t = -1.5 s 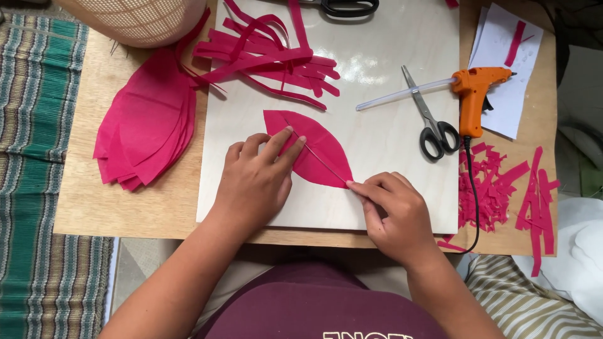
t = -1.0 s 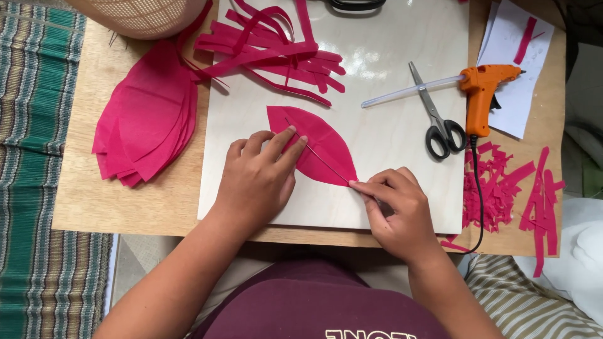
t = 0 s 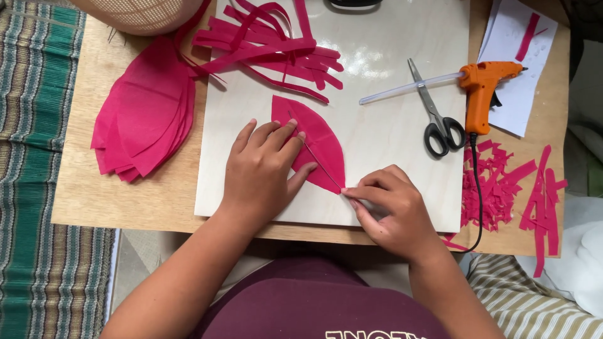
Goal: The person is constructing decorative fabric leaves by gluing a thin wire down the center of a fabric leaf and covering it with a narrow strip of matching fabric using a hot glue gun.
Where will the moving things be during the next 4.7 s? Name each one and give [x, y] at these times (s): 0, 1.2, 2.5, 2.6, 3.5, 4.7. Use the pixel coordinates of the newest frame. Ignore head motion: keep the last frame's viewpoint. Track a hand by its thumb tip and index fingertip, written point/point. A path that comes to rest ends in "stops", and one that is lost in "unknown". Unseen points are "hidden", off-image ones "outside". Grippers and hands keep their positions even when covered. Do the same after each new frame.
thin metal wire: [323, 169] [316, 178] [320, 181] [319, 181] [320, 181] [324, 182]
orange hot glue gun: [482, 84] [482, 84] [482, 84] [480, 84] [488, 102] [350, 126]
left hand: [310, 163]/[301, 138] [315, 171]/[300, 148] [318, 173]/[306, 148] stops
right hand: [350, 198]/[347, 193] [432, 130]/[431, 115] [474, 97]/[504, 99] [468, 100]/[498, 102] [487, 133]/[465, 107] [352, 131]/[356, 160]

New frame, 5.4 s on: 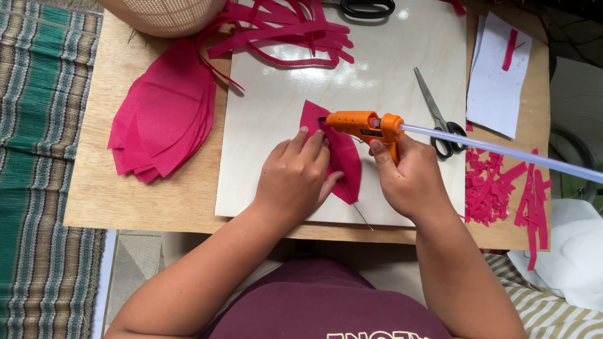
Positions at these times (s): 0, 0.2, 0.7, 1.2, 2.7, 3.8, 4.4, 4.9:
thin metal wire: [343, 182] [344, 184] [339, 178] [339, 179] [337, 179] [356, 215] stops
orange hot glue gun: [367, 128] [356, 139] [488, 103] [487, 119] stops
right hand: [374, 138]/[377, 157] [362, 156]/[364, 151] [485, 137]/[513, 104] [492, 141]/[521, 115] unknown

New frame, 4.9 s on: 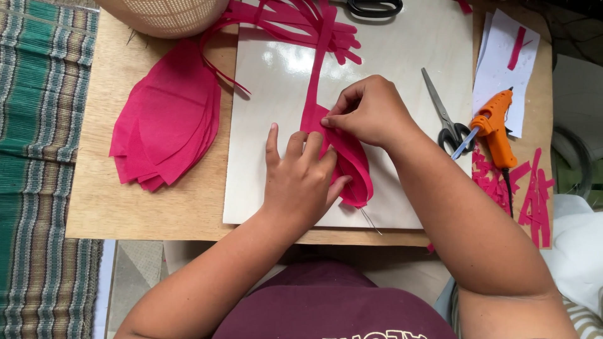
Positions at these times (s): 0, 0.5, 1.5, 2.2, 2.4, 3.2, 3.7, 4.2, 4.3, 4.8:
narrow pink fabric strip: [352, 160] [352, 160] [352, 161] [354, 172] [350, 169] [355, 184] stops
left hand: [341, 178]/[328, 154] [339, 178]/[328, 155] [339, 175]/[332, 151] [337, 175]/[330, 152] [336, 174]/[327, 152] [344, 171]/[333, 142] [340, 162]/[334, 143] [344, 168]/[336, 143] stops
right hand: [328, 121]/[333, 119] [328, 121]/[332, 119] [356, 139]/[357, 117] [372, 203]/[374, 184] [370, 203]/[367, 190] [372, 206]/[364, 184] [368, 211]/[359, 183] [367, 214]/[358, 190] stops

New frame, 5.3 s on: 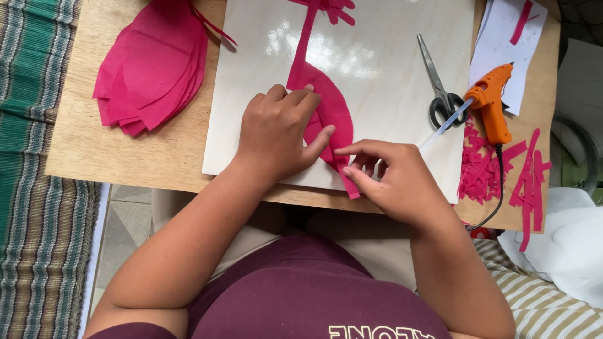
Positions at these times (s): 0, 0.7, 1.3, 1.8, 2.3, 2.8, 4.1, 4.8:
pink fabric leaf: [326, 113] [328, 102] [329, 103] [329, 101] [342, 110] [344, 106] [341, 95] [342, 96]
thin metal wire: hidden [345, 133] [337, 117] [338, 115] [353, 112] [355, 98] [350, 74] [352, 71]
narrow pink fabric strip: [333, 143] [282, 27] [253, 41] [258, 36] [254, 65] [316, 177] [305, 170] [305, 173]
left hand: [329, 129]/[316, 99] [316, 123]/[306, 96] [305, 112]/[308, 87] [297, 116]/[297, 92] [308, 137]/[302, 124] [318, 162]/[314, 152] [322, 140]/[322, 122] [322, 139]/[332, 114]
right hand: [345, 173]/[337, 154] outside [348, 134]/[345, 122] [354, 129]/[347, 120] [372, 114]/[362, 109] [372, 95]/[356, 85] [342, 121]/[339, 102] [513, 134]/[526, 102]

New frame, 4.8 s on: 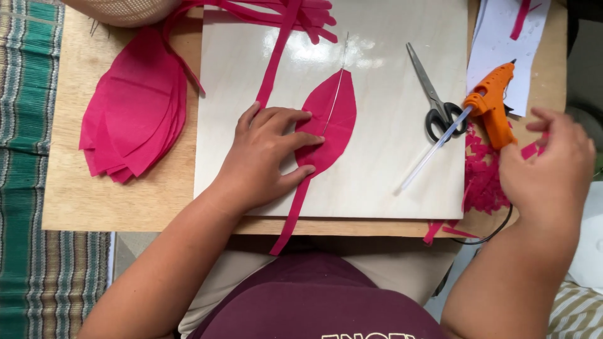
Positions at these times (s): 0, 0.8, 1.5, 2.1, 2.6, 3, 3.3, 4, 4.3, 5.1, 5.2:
orange hot glue gun: [490, 95] [504, 90] [502, 131] [375, 163] [368, 164] [372, 164] [373, 166] [367, 160] [374, 161] stops
left hand: [311, 169]/[319, 142] [310, 168]/[325, 135] [310, 168]/[325, 131] stops
right hand: [516, 146]/[529, 110] [510, 126]/[525, 101] [510, 158]/[490, 124] [386, 176]/[382, 186] [380, 177]/[376, 178] [384, 179]/[382, 186] [386, 182]/[396, 198] [380, 175]/[405, 200] [386, 177]/[410, 199] [381, 171]/[404, 193] [385, 170]/[407, 192]

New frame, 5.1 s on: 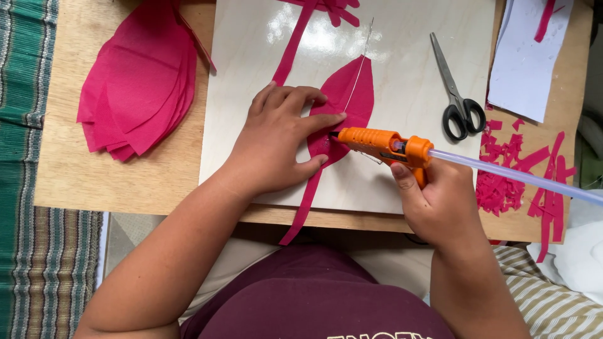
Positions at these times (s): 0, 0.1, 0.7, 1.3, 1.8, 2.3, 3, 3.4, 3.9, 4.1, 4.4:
orange hot glue gun: [389, 149] [394, 149] [399, 148] [397, 143] [397, 140] [402, 138] [397, 133] [400, 137] [380, 156] [398, 147] [522, 103]
left hand: [327, 156]/[342, 117] [327, 156]/[341, 117] [325, 156]/[342, 109] [325, 156]/[338, 100] stops
right hand: [397, 165]/[418, 189] [402, 164]/[421, 188] [406, 164]/[423, 186] [406, 160]/[428, 186] [404, 156]/[424, 181] [408, 154]/[431, 183] [402, 149]/[424, 174] [407, 153]/[429, 180] [390, 175]/[393, 154] [405, 161]/[420, 131] [513, 145]/[555, 97]

